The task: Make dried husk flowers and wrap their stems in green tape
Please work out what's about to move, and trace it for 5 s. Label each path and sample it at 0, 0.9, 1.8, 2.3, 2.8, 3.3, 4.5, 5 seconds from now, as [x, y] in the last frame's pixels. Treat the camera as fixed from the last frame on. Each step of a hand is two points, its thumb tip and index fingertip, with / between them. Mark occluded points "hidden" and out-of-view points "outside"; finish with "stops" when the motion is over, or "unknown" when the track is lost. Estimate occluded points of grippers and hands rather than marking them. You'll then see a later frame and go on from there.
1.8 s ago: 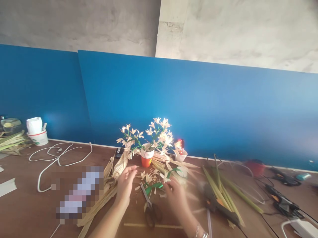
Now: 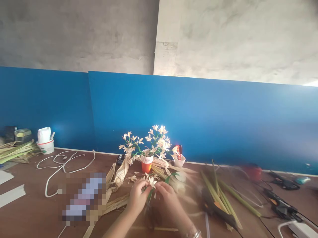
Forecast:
dried husk flower sprig: [152, 182] [142, 178] [145, 181] [148, 186] [150, 187] [148, 185] [150, 188] [150, 189]
left hand: [152, 185]/[152, 189] [144, 181]/[140, 185] [148, 184]/[144, 188] [150, 191]/[147, 193] [149, 192]/[148, 194] [153, 189]/[150, 193] [147, 190]/[148, 195] [149, 190]/[151, 190]

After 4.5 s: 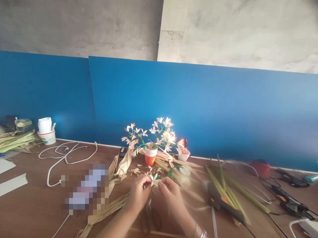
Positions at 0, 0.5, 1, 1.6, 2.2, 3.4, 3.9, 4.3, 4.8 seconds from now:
dried husk flower sprig: [154, 181] [154, 182] [149, 174] [155, 178] [150, 177] [152, 177] [152, 177] [150, 176] [149, 176]
left hand: [151, 182]/[152, 187] [153, 183]/[155, 183] [153, 178]/[155, 180] [154, 180]/[150, 170] [130, 165]/[131, 163] [152, 178]/[153, 174] [153, 177]/[152, 175] [150, 174]/[149, 173] [150, 174]/[149, 174]
right hand: [159, 181]/[160, 189] [160, 182]/[160, 189] [158, 182]/[155, 188] [156, 183]/[158, 190] [166, 178]/[166, 183] [157, 181]/[156, 186] [159, 181]/[155, 187] [157, 184]/[150, 180] [157, 188]/[150, 187]

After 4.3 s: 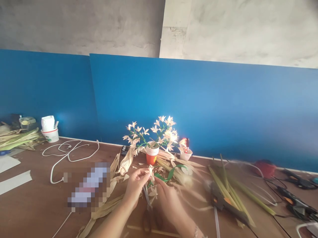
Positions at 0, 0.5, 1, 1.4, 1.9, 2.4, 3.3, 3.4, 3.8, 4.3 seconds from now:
left hand: [152, 173]/[151, 172] [152, 173]/[150, 173] [153, 175]/[152, 175] [153, 174]/[151, 174] [153, 174]/[152, 174] [154, 176]/[152, 178] [154, 177]/[152, 180] [154, 177]/[152, 180] [153, 177]/[152, 180] [155, 177]/[152, 174]
right hand: [159, 184]/[151, 179] [158, 187]/[151, 185] [158, 186]/[152, 193] [158, 187]/[152, 193] [158, 187]/[152, 191] [158, 187]/[152, 192] [159, 188]/[151, 185] [159, 188]/[151, 183] [159, 188]/[151, 183] [157, 187]/[151, 192]

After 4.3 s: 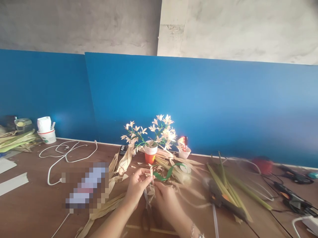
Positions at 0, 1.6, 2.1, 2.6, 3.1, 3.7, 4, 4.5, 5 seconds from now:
dried husk flower sprig: [151, 176] [152, 179] [155, 174] [154, 180] [158, 180] [158, 182] [158, 179] [158, 163] [157, 169]
green floral tape: [169, 173] [169, 172] [170, 170] [170, 171] [171, 169] [171, 170] [171, 169] [161, 172] [181, 165]
left hand: [154, 176]/[151, 173] [154, 177]/[154, 174] [154, 177]/[153, 176] [156, 179]/[157, 182] [158, 182]/[162, 191] [157, 183]/[159, 186] [158, 180]/[159, 183] [159, 168]/[160, 172] [159, 172]/[158, 178]
right hand: [155, 186]/[150, 191] [151, 187]/[152, 199] [156, 182]/[154, 190] [158, 182]/[155, 184] [165, 175]/[157, 174] [160, 180]/[162, 183] [162, 175]/[164, 182] [163, 168]/[161, 170] [163, 172]/[159, 174]

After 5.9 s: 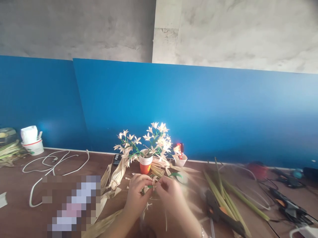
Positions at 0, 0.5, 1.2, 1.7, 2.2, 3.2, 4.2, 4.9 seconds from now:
green floral tape: [173, 176] [172, 175] [159, 190] [158, 190] [157, 190] [159, 191] [172, 176] [168, 179]
left hand: [153, 186]/[154, 186] [152, 190]/[152, 194] [153, 190]/[153, 194] [149, 185]/[152, 189] [152, 183]/[152, 187] [155, 182]/[154, 188] [156, 185]/[157, 191] [161, 191]/[159, 195]
right hand: [157, 186]/[160, 193] [154, 186]/[157, 190] [159, 183]/[159, 185] [155, 186]/[152, 190] [160, 178]/[158, 182] [162, 175]/[160, 183] [155, 181]/[156, 190] [168, 188]/[166, 188]

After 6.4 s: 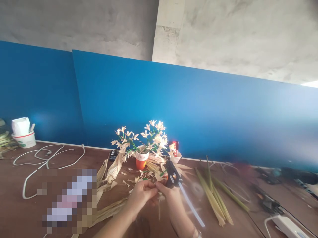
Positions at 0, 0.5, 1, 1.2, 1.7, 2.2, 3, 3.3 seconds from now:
dried husk flower sprig: [158, 177] [157, 177] [149, 173] [150, 173] stops
black hot glue gun: [172, 175] [172, 175] [162, 187] [161, 187] stops
left hand: [160, 189]/[156, 191] [154, 184]/[153, 189] [142, 180]/[143, 185] [142, 181]/[143, 186] stops
right hand: [157, 182]/[160, 183] [158, 181]/[160, 180] [159, 191]/[160, 192] [158, 193]/[158, 197] [160, 196]/[160, 200] [161, 197]/[158, 200] stops

